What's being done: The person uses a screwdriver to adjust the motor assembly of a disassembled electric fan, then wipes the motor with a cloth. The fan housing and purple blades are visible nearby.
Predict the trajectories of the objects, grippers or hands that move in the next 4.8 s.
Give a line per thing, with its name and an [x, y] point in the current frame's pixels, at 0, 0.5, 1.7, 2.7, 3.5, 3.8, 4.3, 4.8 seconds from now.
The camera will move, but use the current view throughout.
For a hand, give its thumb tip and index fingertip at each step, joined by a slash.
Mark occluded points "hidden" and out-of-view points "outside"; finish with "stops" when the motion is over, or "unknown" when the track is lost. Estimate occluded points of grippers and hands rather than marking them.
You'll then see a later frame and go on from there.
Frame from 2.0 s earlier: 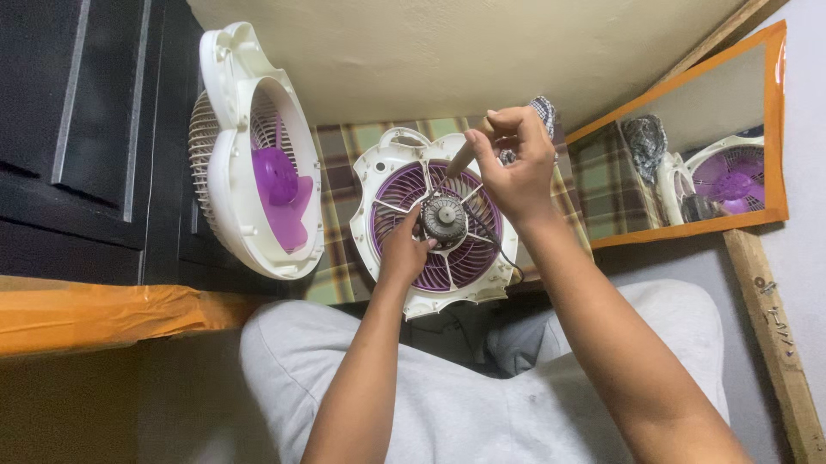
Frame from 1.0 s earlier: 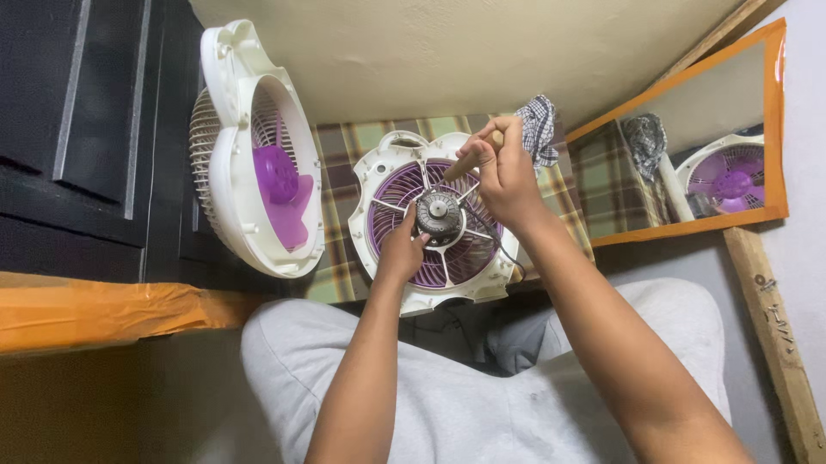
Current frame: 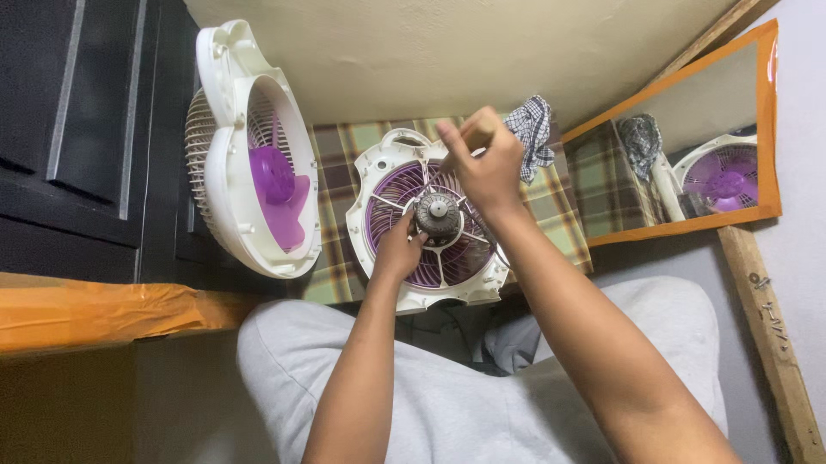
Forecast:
wooden-handled screwdriver: [448, 164] [520, 253] [472, 280] [481, 274] [483, 275] [492, 270] [514, 286] [531, 313]
left hand: [425, 235]/[411, 208] [420, 245]/[409, 210] [425, 244]/[408, 213] [425, 245]/[410, 221] [428, 246]/[412, 216] [425, 254]/[401, 213] [386, 266]/[335, 248] [390, 288]/[357, 268]
right hand: [439, 120]/[460, 136] [535, 181]/[523, 182] [450, 230]/[453, 223] [453, 238]/[456, 221] [455, 229]/[455, 214] [486, 211]/[486, 206] [500, 239]/[500, 242] [490, 275]/[489, 275]

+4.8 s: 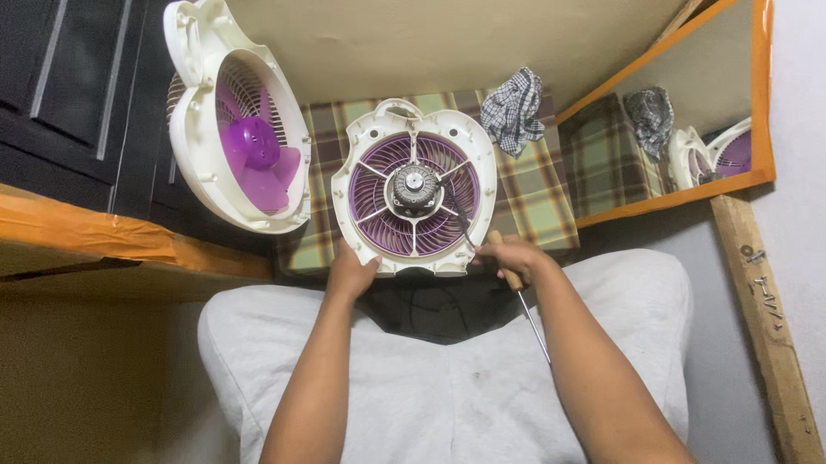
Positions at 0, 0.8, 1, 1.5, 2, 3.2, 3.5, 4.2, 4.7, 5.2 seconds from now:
wooden-handled screwdriver: [518, 289] [515, 300] [518, 301] [522, 306] [511, 312] [526, 271] [530, 215] [526, 197] [507, 193] [516, 187]
left hand: [379, 257]/[351, 238] [405, 239]/[361, 190] [419, 219]/[379, 167] [428, 208]/[415, 165] [432, 208]/[419, 163] [421, 208]/[376, 173] [410, 231]/[367, 198] [409, 246]/[377, 206] stops
right hand: [478, 249]/[479, 251] [468, 265]/[467, 263] [470, 260]/[470, 263] [472, 259]/[471, 260] [464, 274]/[465, 279] [542, 217]/[535, 228] [582, 215]/[561, 218] [549, 222]/[546, 220] [511, 226]/[524, 218] [519, 221]/[533, 215]

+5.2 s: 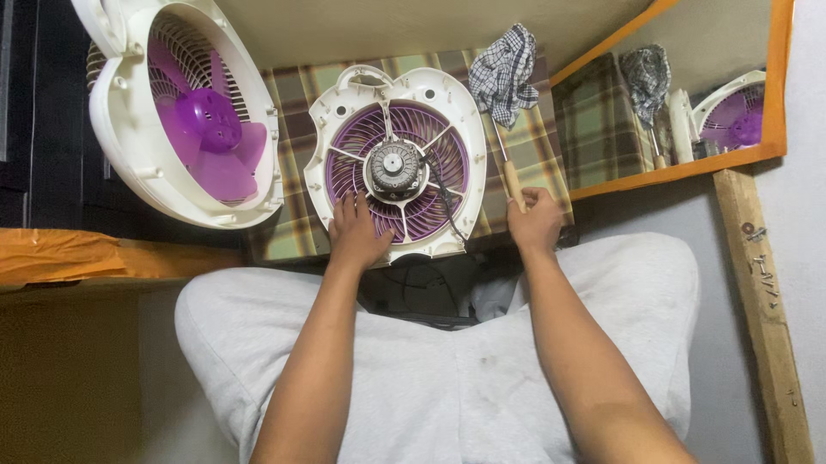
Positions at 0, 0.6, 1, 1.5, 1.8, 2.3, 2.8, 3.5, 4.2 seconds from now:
black and white checkered cloth: [503, 75] [503, 75] [503, 75] [505, 64] [500, 72] [488, 76] [407, 155] [417, 176] [424, 185]
left hand: [393, 232]/[358, 191] [393, 222]/[343, 179] [422, 203]/[377, 126] [428, 186]/[397, 134] [426, 185]/[396, 138] [424, 187]/[394, 140] [407, 190]/[388, 142] [411, 199]/[390, 143] [413, 203]/[391, 144]
right hand: [511, 199]/[526, 192] [489, 209]/[499, 185] [494, 161]/[503, 146] [493, 90]/[547, 58] [506, 94]/[518, 83] [508, 82]/[512, 37] [422, 187]/[404, 149] [425, 195]/[411, 159] [422, 192]/[428, 179]

